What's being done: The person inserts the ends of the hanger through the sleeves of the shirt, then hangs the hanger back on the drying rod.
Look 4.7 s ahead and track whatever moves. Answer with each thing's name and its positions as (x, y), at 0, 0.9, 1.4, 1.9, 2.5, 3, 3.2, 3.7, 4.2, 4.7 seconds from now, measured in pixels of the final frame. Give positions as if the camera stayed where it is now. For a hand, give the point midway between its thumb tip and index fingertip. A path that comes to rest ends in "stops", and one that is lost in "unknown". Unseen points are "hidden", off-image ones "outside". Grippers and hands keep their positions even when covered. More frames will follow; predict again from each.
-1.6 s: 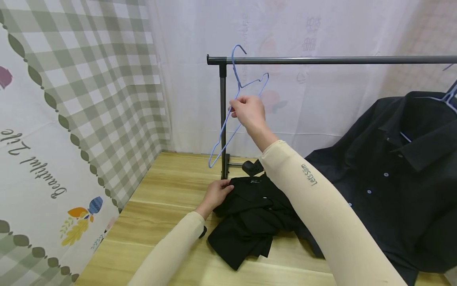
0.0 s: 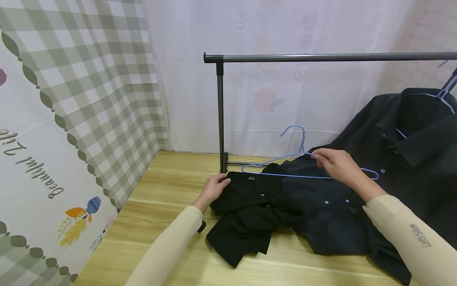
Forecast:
light blue wire hanger: (303, 153) (281, 161) (260, 165) (264, 170) (287, 169) (288, 171) (290, 172) (288, 176) stops
black shirt with white buttons: (251, 211) (252, 211) (253, 208) (255, 209) (259, 206) stops
left hand: (235, 178) (247, 177) (258, 173) (263, 177) (223, 185) (216, 170) (214, 179) (203, 184) (197, 173) (200, 180)
right hand: (320, 158) (298, 166) (275, 171) (266, 180) (290, 179) (289, 179) (292, 182) (291, 185) (289, 183) (287, 183)

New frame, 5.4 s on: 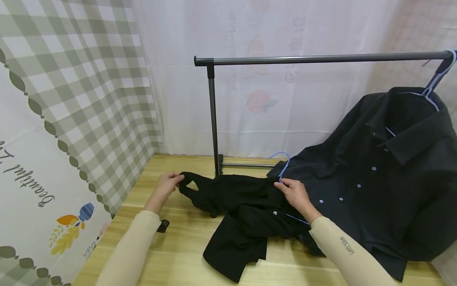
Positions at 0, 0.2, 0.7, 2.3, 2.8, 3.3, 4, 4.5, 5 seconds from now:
light blue wire hanger: (281, 178) (281, 177) (280, 178) (280, 179) (284, 175) (287, 173) (286, 174) (291, 166) (282, 166)
left hand: (186, 178) (160, 174) (154, 184) (154, 206) (135, 189) (141, 190) unknown
right hand: (281, 184) (281, 182) (281, 184) (281, 185) (285, 181) (291, 183) (289, 183) (293, 176) (283, 174)

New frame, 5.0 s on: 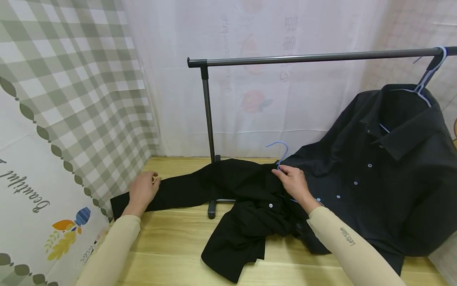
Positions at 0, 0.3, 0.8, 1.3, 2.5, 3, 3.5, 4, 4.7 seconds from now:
light blue wire hanger: (278, 165) (269, 166) (266, 157) (252, 156) (210, 136) (217, 152) (229, 160) (231, 158) (227, 163)
black shirt with white buttons: (250, 201) (248, 201) (248, 200) (245, 200) (234, 196) (243, 191) (243, 199) stops
left hand: (162, 178) (207, 166) (225, 173) (234, 170) (202, 152) (207, 163) (216, 169) (219, 167) (219, 166)
right hand: (280, 173) (272, 174) (269, 167) (254, 162) (274, 193) (312, 160) (291, 171) (268, 175) (264, 182)

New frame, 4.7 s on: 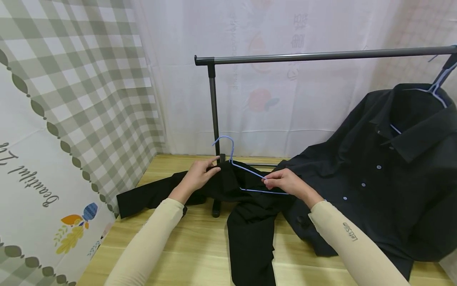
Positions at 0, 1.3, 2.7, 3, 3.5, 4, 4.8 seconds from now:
light blue wire hanger: (232, 162) (238, 169) (211, 156) (220, 158) (217, 154) (234, 154) (233, 150)
left hand: (225, 165) (230, 171) (216, 166) (224, 165) (222, 166) (225, 165) (213, 161)
right hand: (269, 181) (272, 184) (289, 171) (267, 171) (270, 172) (266, 166) (273, 169)

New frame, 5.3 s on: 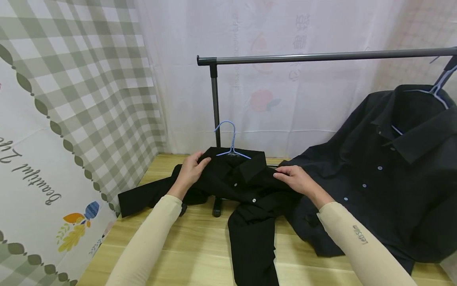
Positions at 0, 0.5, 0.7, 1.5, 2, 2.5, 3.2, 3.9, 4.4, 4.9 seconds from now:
light blue wire hanger: (233, 151) (234, 153) (235, 152) (259, 146) (285, 141) (303, 130) (292, 128) (298, 124) (301, 122) (303, 123)
black shirt with white buttons: (250, 195) (250, 196) (251, 196) (259, 193) (269, 192) (276, 186) (273, 185) (270, 183) (266, 184) (266, 184)
left hand: (214, 159) (218, 163) (215, 166) (208, 165) (199, 175) (193, 178) (216, 190) (223, 195) (224, 198) (222, 202)
right hand: (279, 175) (284, 173) (285, 171) (311, 168) (333, 174) (341, 172) (326, 168) (328, 167) stops

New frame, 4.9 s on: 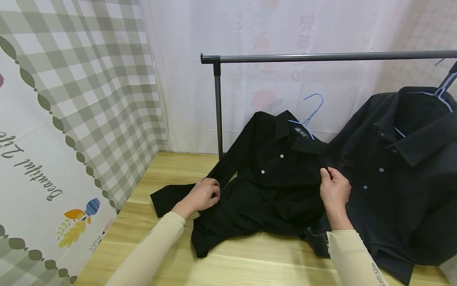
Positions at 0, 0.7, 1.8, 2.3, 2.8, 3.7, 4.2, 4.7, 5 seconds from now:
light blue wire hanger: (305, 124) (313, 119) (322, 117) (324, 117) (325, 116) (326, 116) (322, 113) (319, 115) (318, 113)
left hand: (222, 202) (222, 200) (224, 205) (218, 206) (214, 222) (217, 227) (218, 197) (217, 159) (226, 142)
right hand: (332, 168) (338, 165) (344, 164) (346, 164) (345, 164) stops

